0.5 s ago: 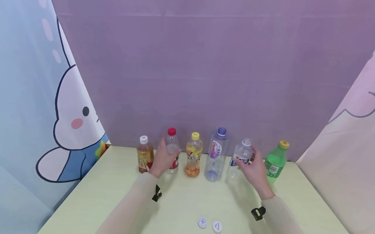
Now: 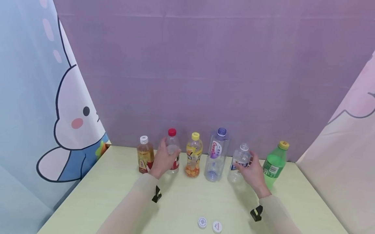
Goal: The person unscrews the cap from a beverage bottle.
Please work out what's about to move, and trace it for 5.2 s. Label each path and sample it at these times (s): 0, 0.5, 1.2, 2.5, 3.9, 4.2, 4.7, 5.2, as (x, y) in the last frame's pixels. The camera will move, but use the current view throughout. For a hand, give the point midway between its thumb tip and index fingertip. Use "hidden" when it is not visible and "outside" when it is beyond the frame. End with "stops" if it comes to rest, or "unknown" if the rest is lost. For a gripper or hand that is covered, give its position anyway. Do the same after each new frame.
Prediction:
clear bottle with red and white label: (173, 151) (170, 150) (170, 154) (185, 173) (181, 179) (181, 179) (178, 181) (178, 179)
red bottle cap: (172, 132) (169, 129) (171, 130) (204, 162) (216, 180) (215, 180) (213, 175) (212, 174)
left hand: (171, 144) (169, 141) (171, 144) (191, 171) (197, 181) stops
right hand: (242, 157) (243, 159) (245, 155) (223, 165) (216, 180) (215, 180) (208, 178) (207, 176)

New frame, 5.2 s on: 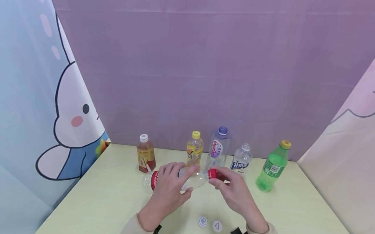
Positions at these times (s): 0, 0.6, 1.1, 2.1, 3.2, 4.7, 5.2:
clear bottle with red and white label: (178, 179) (177, 180) (178, 180) (177, 179) (173, 175) (171, 153) (171, 152)
red bottle cap: (213, 174) (212, 176) (212, 178) (212, 176) (218, 173) (210, 206) (209, 210)
left hand: (195, 180) (195, 180) (195, 181) (194, 179) (188, 173) (175, 149) (173, 145)
right hand: (208, 176) (208, 177) (209, 176) (210, 176) (213, 176) (205, 209) (205, 214)

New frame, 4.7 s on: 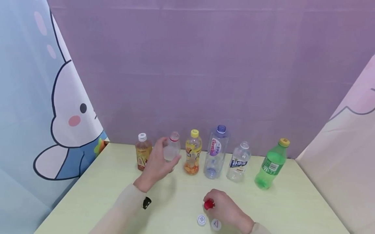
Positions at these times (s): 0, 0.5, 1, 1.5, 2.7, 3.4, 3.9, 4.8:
green soda bottle: (272, 165) (272, 165) (272, 165) (272, 165) (272, 165) (272, 165) (271, 165) (263, 166)
left hand: (173, 148) (172, 144) (170, 142) (169, 143) (168, 143) (169, 143) (168, 143) (159, 145)
right hand: (204, 207) (204, 213) (203, 213) (207, 200) (255, 155) (282, 145) (277, 150) (269, 152)

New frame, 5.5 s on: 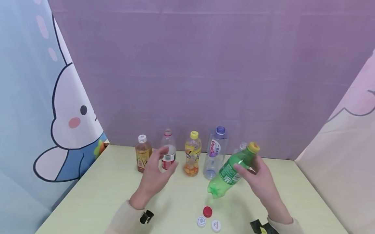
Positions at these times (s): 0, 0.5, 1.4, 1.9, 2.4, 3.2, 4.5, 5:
green soda bottle: (232, 172) (215, 171) (207, 170) (204, 172) (199, 171) (196, 174) stops
golden yellow soda bottle cap: (254, 148) (243, 148) (236, 152) (233, 155) (230, 158) (227, 170) (226, 165) (226, 169)
left hand: (172, 156) (188, 165) (199, 174) (196, 175) (191, 173) (187, 176) stops
right hand: (238, 158) (225, 158) (216, 161) (212, 164) (219, 164) (225, 168) stops

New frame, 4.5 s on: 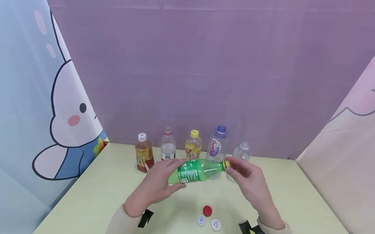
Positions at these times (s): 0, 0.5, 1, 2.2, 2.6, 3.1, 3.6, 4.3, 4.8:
green soda bottle: (195, 171) (195, 173) (194, 172) (192, 169) (188, 161) stops
golden yellow soda bottle cap: (226, 165) (226, 169) (226, 167) (230, 165) (224, 171) (214, 185) (203, 196) (196, 204) (196, 205)
left hand: (185, 174) (186, 176) (184, 175) (182, 173) (179, 165) (179, 164) (181, 164) (182, 166) (183, 166)
right hand: (225, 165) (225, 166) (224, 168) (227, 167) (221, 171) (211, 186) (200, 200) (191, 209) (192, 209)

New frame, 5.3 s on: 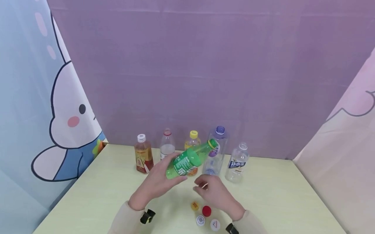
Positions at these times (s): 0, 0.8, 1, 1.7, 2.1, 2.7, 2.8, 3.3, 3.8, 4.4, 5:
green soda bottle: (189, 160) (199, 169) (201, 169) (223, 168) (235, 167) (252, 163) (255, 161) (261, 158) (262, 160) stops
yellow-label drink bottle with yellow cap: (192, 143) (192, 143) (192, 143) (192, 143) (192, 143) (192, 143) (192, 143) (193, 152) (192, 153) (191, 155) (188, 160)
left hand: (183, 166) (193, 172) (193, 170) (190, 146) (191, 143) (192, 143) (192, 144) (192, 144) (191, 145) (190, 146) (190, 149)
right hand: (192, 187) (201, 162) (206, 161) (225, 158) (236, 157) (255, 151) (257, 149) (264, 146) (265, 147) (266, 151) (274, 152)

